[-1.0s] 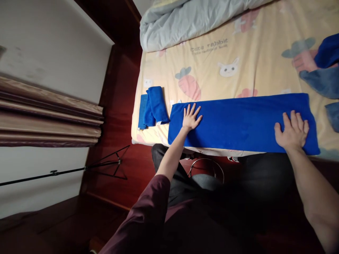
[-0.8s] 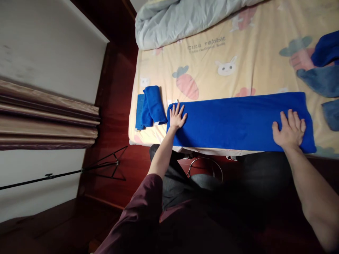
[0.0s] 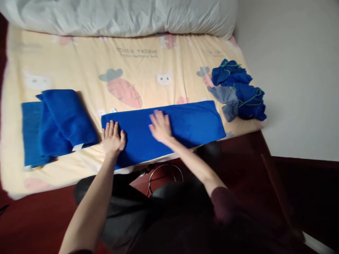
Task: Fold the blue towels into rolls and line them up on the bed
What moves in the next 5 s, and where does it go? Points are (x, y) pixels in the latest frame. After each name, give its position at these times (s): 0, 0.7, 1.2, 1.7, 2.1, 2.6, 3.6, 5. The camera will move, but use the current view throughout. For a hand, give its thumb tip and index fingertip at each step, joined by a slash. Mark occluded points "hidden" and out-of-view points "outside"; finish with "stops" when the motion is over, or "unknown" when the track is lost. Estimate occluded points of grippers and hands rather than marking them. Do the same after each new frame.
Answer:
blue microfiber towel: (165, 131) (160, 131) (156, 132) (163, 129) (165, 128) (160, 125) (167, 120) (167, 120)
left hand: (122, 131)/(115, 122) (124, 133)/(118, 117) (125, 132)/(119, 117) (107, 113)/(101, 112) (103, 112)/(93, 111) unknown
right hand: (152, 125)/(150, 116) (182, 114)/(182, 106) (206, 106)/(209, 100) (209, 98)/(213, 102) unknown

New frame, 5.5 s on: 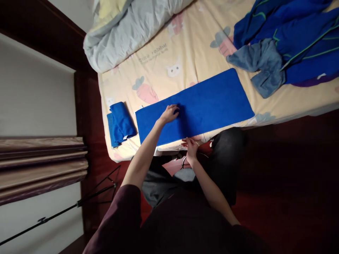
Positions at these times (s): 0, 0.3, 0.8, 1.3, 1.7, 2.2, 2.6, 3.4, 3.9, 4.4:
blue microfiber towel: (192, 110) (190, 113) (190, 114) (189, 113) (190, 112) (180, 114) (174, 91) (168, 94) (183, 112) (160, 70)
left hand: (178, 113)/(179, 109) (176, 97)/(180, 93) (179, 92)/(178, 90) (176, 91)/(177, 89) (175, 89)/(174, 87) (134, 78)/(130, 82) (37, 109)/(39, 101) (16, 137)/(30, 130) (69, 133)/(68, 131) (71, 90)/(57, 81)
right hand: (186, 137)/(185, 140) (187, 135)/(185, 139) (188, 138)/(187, 139) (189, 139)/(189, 141) (189, 139)/(190, 142) (200, 140)/(203, 141) (208, 85)/(221, 80) (139, 98)/(161, 63) (173, 103)/(191, 83) (156, 49)/(168, 37)

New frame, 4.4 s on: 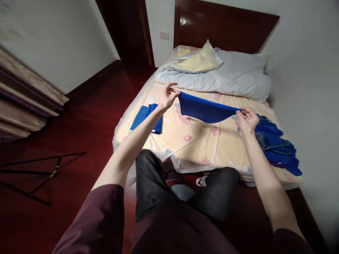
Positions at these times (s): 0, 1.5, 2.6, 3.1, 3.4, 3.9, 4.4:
blue microfiber towel: (204, 110) (193, 139) (190, 140) (190, 139) (190, 140) (191, 135) (190, 132)
left hand: (180, 93)/(178, 85) (172, 152)/(169, 150) (178, 120)/(176, 119) (177, 118)/(175, 117) (179, 120)/(178, 118) (188, 118)/(184, 114) (192, 129)/(190, 122)
right hand: (235, 110)/(240, 110) (206, 159)/(213, 159) (205, 123)/(209, 126) unknown

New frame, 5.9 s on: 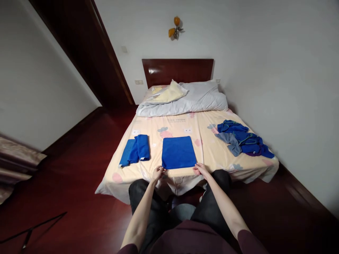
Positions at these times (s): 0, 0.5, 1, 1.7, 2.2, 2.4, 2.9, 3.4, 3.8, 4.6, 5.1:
left hand: (166, 165)/(164, 167) (163, 174)/(161, 180) (163, 175)/(160, 179) (165, 179)/(163, 175) (165, 168)/(163, 167) (166, 168)/(163, 168) (161, 169)/(162, 170) stops
right hand: (193, 164)/(195, 166) (196, 171)/(200, 174) (195, 174)/(195, 172) (197, 173)/(196, 172) (195, 164)/(196, 165) (194, 163)/(195, 164) (192, 164)/(194, 166) (192, 162)/(195, 167) (193, 161)/(196, 168) stops

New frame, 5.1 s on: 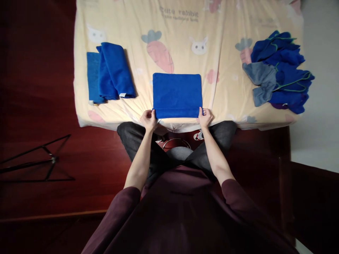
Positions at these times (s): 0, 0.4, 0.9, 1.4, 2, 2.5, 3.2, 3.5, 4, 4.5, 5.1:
left hand: (153, 109)/(153, 112) (153, 109)/(153, 111) (159, 115)/(158, 109) (161, 117)/(163, 108) (158, 110)/(157, 104) (156, 108)/(155, 105) (155, 106)/(154, 106) (155, 105)/(154, 107) (153, 106)/(154, 107) stops
right hand: (201, 106)/(201, 111) (201, 108)/(201, 113) (199, 113)/(198, 110) (197, 116)/(193, 110) (201, 112)/(197, 106) (199, 108)/(199, 106) (199, 107)/(201, 110) (200, 106)/(200, 109) stops

